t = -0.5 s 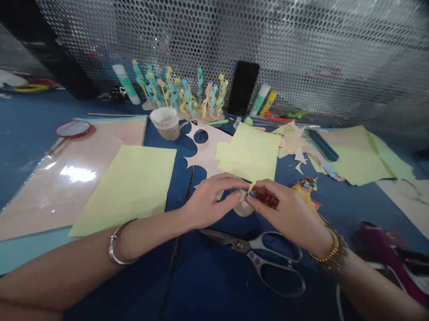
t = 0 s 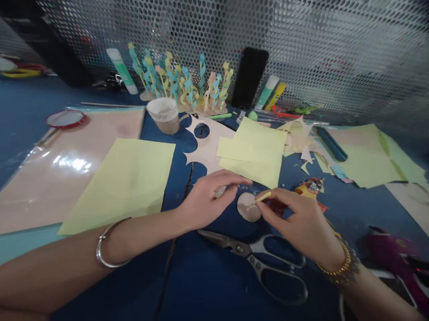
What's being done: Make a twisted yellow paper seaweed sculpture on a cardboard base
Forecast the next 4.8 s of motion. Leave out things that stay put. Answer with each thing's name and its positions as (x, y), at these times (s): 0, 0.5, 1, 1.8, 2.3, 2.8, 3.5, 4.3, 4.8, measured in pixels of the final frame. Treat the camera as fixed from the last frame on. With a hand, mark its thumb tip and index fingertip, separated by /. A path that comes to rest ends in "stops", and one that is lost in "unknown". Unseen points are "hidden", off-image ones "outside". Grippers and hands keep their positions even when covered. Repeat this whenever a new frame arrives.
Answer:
yellow paper stick on round cardboard base: (252, 204) (252, 205) (252, 205) (253, 205) (253, 205) (256, 200) (277, 189) (236, 155) (208, 135)
yellow paper sheet: (257, 152) (257, 152) (257, 152) (257, 152) (257, 152) (257, 152) (257, 152) (257, 152) (246, 156)
left hand: (236, 187)/(254, 184) (238, 185)/(246, 180) (216, 165)/(211, 185) (210, 150)/(208, 176) (237, 203)/(242, 207) (235, 187)/(244, 177) (213, 157)/(220, 145) (241, 150)/(248, 133) (212, 127)/(210, 119)
right hand: (261, 204)/(257, 205) (261, 204)/(258, 205) (263, 203)/(260, 205) (263, 203)/(260, 203) (263, 203)/(259, 203) (278, 201)/(276, 199) (300, 188)/(295, 188) (249, 138)/(243, 143) (238, 145)/(237, 139)

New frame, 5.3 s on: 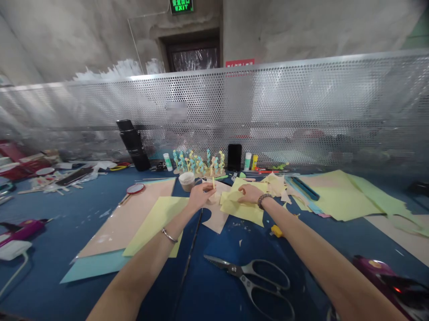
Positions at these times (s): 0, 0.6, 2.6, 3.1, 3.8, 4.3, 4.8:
yellow paper stick on round cardboard base: (214, 191) (215, 193) (216, 191) (215, 192) (237, 197) (245, 210) (242, 211)
yellow paper sheet: (245, 202) (245, 201) (246, 200) (246, 197) (246, 189) stops
right hand: (238, 195)/(238, 191) (244, 189)/(244, 186) (255, 182)/(254, 181) unknown

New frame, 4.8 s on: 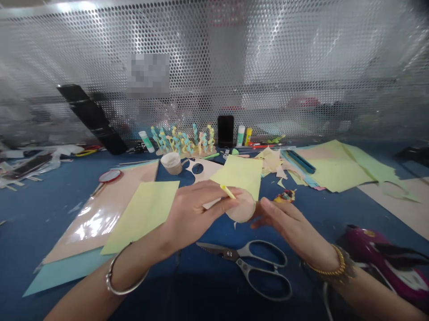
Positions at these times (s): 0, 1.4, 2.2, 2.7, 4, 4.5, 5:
yellow paper stick on round cardboard base: (238, 202) (234, 210) (232, 210) (232, 209) hidden hidden (186, 187)
yellow paper sheet: (241, 175) (241, 175) (241, 175) (241, 175) (255, 170) (241, 159) (229, 211)
left hand: (236, 201)/(244, 196) (235, 215)/(240, 206) (235, 215)/(239, 207) (233, 215)/(238, 207) (245, 190)/(243, 169) (224, 154)/(227, 144) (182, 228)/(192, 229)
right hand: (262, 200)/(244, 208) (254, 236)/(245, 234) (255, 242)/(250, 243) (256, 240)/(251, 241) (252, 232)/(250, 235) (255, 227)/(252, 231) (256, 187)/(254, 189)

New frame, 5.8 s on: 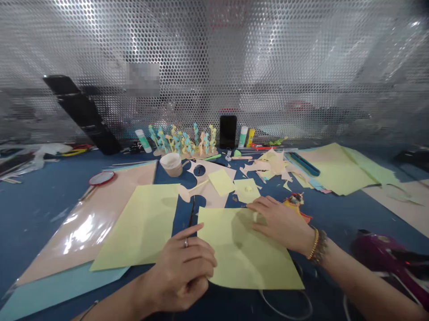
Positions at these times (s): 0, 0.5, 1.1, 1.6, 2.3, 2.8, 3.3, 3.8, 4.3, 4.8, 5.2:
yellow paper sheet: (247, 248) (245, 241) (245, 234) (238, 221) (238, 228) (237, 226) (237, 226) stops
large metal scissors: (282, 301) (282, 301) (282, 301) (255, 269) (287, 173) (287, 178) stops
left hand: (203, 269)/(213, 281) (204, 263)/(215, 270) (205, 253)/(218, 257) (200, 241)/(211, 242) (202, 250)/(213, 251) (211, 258)/(209, 256) (211, 257)/(212, 257) (214, 255)/(216, 259) (212, 248)/(212, 248) (211, 247)/(217, 244) (243, 309)/(253, 270)
right hand: (252, 224)/(246, 208) (258, 211)/(256, 213) (273, 204)/(268, 202) (281, 281)/(277, 272) (301, 183)/(309, 187) (264, 241)/(263, 236) (257, 260)/(258, 263) (258, 253)/(261, 261) (260, 249)/(268, 257) stops

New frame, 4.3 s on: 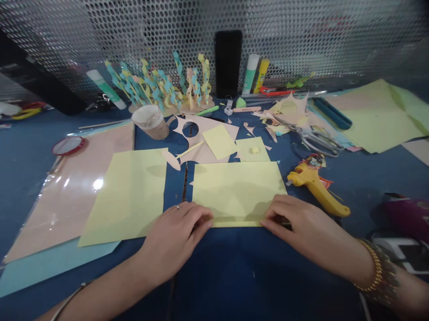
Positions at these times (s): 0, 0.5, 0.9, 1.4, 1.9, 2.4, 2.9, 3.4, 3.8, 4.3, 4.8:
left hand: (208, 222)/(209, 221) (206, 221)/(214, 216) (243, 279)/(255, 243) (242, 294)/(254, 244) (240, 299)/(254, 245) (238, 298)/(255, 245) (235, 296)/(256, 246) (238, 293)/(256, 244) (238, 292)/(255, 245) (237, 291)/(256, 246) (215, 285)/(225, 241)
right hand: (264, 220)/(272, 228) (263, 218)/(272, 227) (263, 219)/(273, 228) (271, 218)/(282, 227) (271, 219)/(283, 228) (272, 218)/(285, 228) (276, 218)/(286, 226) (262, 257)/(249, 231) (259, 257)/(248, 229) (302, 259)/(284, 234) (273, 263)/(257, 236)

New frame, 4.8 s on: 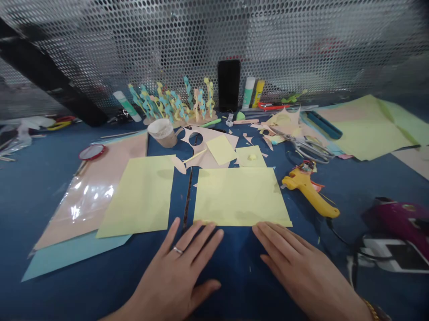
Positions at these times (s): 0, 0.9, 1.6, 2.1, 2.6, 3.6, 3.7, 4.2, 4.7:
yellow paper sheet: (239, 196) (241, 195) (235, 198) (232, 165) (241, 159) (222, 160) (225, 160) (221, 161) (200, 148)
left hand: (215, 277)/(224, 236) (209, 229)/(212, 206) (228, 183)/(226, 172) (206, 163)/(215, 156) (216, 202)/(220, 167) (229, 190)/(230, 209) (230, 191)/(231, 209) (232, 189)/(232, 205) (218, 176)/(221, 187)
right hand: (266, 255)/(254, 233) (304, 242)/(286, 222) (283, 230)/(271, 221) (259, 170)/(265, 151) (268, 171)/(266, 176) (254, 193)/(248, 191) (254, 194)/(248, 191) (254, 203)/(244, 195) (310, 147)/(314, 149)

